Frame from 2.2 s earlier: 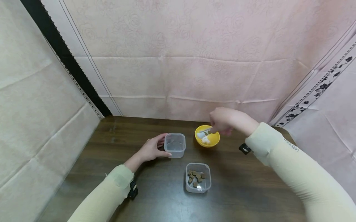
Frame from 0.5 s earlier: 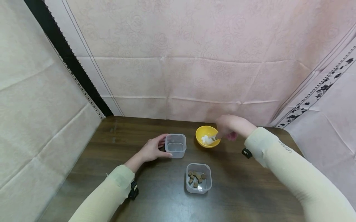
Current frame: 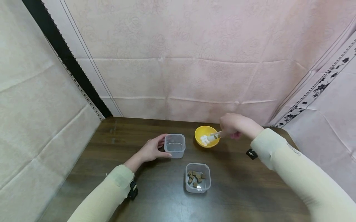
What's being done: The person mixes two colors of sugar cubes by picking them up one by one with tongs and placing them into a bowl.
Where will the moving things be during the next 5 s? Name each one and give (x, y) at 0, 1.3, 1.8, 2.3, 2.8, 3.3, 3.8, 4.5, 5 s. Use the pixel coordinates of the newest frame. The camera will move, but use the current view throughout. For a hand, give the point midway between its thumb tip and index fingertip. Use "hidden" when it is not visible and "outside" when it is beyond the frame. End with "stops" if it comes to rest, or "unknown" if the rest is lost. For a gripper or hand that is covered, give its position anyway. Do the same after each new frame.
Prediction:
small white tongs: (215, 135) (214, 140) (213, 145) (212, 146) (212, 149) (211, 155) (209, 163) (204, 165) (203, 170)
left hand: (169, 145) (167, 143) (176, 161) (181, 165) (187, 170) (190, 171) (193, 174) stops
right hand: (224, 136) (222, 144) (222, 149) (221, 151) (220, 153) (221, 159) (219, 166) (213, 166) (212, 169)

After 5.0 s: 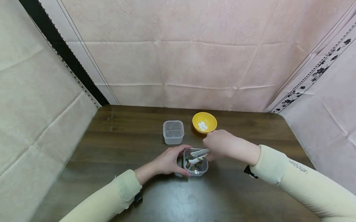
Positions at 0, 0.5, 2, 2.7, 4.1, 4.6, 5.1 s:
small white tongs: (200, 156) (197, 158) (193, 157) (192, 159) (204, 148) (210, 139) (213, 128)
brown sugar cube: (188, 165) (188, 165) hidden (188, 162) (194, 150) (199, 140) hidden
right hand: (208, 155) (204, 157) (201, 156) (198, 157) (215, 149) (221, 141) (223, 132)

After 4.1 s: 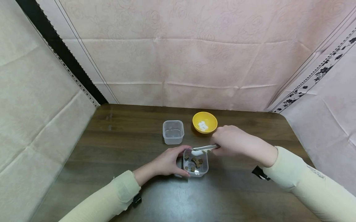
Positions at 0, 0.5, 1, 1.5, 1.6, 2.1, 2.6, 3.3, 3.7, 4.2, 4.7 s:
small white tongs: (204, 149) (210, 140) (214, 129) (215, 123) (215, 122) (214, 124) (213, 125) (213, 123) (214, 122) (215, 125) (211, 135)
brown sugar cube: (194, 151) (199, 141) hidden hidden hidden hidden hidden (208, 130) stops
right hand: (216, 151) (222, 142) (224, 132) (223, 126) (223, 125) (221, 126) (220, 126) (221, 124) (225, 123) (223, 128) (220, 138)

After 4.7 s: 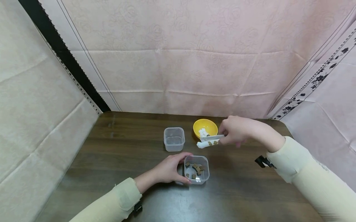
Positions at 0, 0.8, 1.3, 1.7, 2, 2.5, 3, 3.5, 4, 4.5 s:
small white tongs: (211, 141) (208, 156) (201, 162) (196, 164) (195, 165) (194, 166) (194, 165) (192, 164) (194, 164) (199, 161)
right hand: (221, 144) (219, 157) (211, 162) (204, 164) (201, 165) (201, 166) (200, 164) (198, 161) (200, 162) (208, 160)

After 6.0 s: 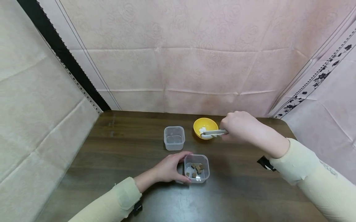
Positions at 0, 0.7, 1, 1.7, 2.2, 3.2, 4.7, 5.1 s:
small white tongs: (215, 134) (215, 126) (215, 127) (215, 129) (215, 128) (206, 154) (195, 168) (194, 169)
brown sugar cube: (202, 135) (207, 128) (208, 129) (210, 132) stops
right hand: (226, 136) (224, 127) (223, 127) (221, 128) (222, 130) (216, 156) (202, 166) (200, 166)

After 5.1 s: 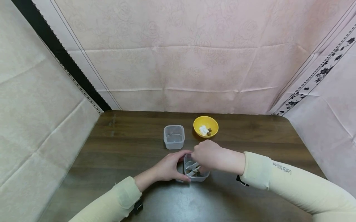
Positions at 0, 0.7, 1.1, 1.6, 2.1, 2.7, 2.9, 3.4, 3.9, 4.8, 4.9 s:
small white tongs: (194, 168) (195, 164) (198, 162) (204, 157) (209, 149) (216, 133) (217, 129) (216, 127) stops
brown sugar cube: (188, 171) (189, 167) (191, 164) (194, 159) (197, 151) (205, 135) (207, 131) (208, 129) (210, 129) (210, 131) (210, 133)
right hand: (199, 165) (203, 162) (208, 161) (213, 157) (219, 151) (225, 135) (227, 132) (225, 128) stops

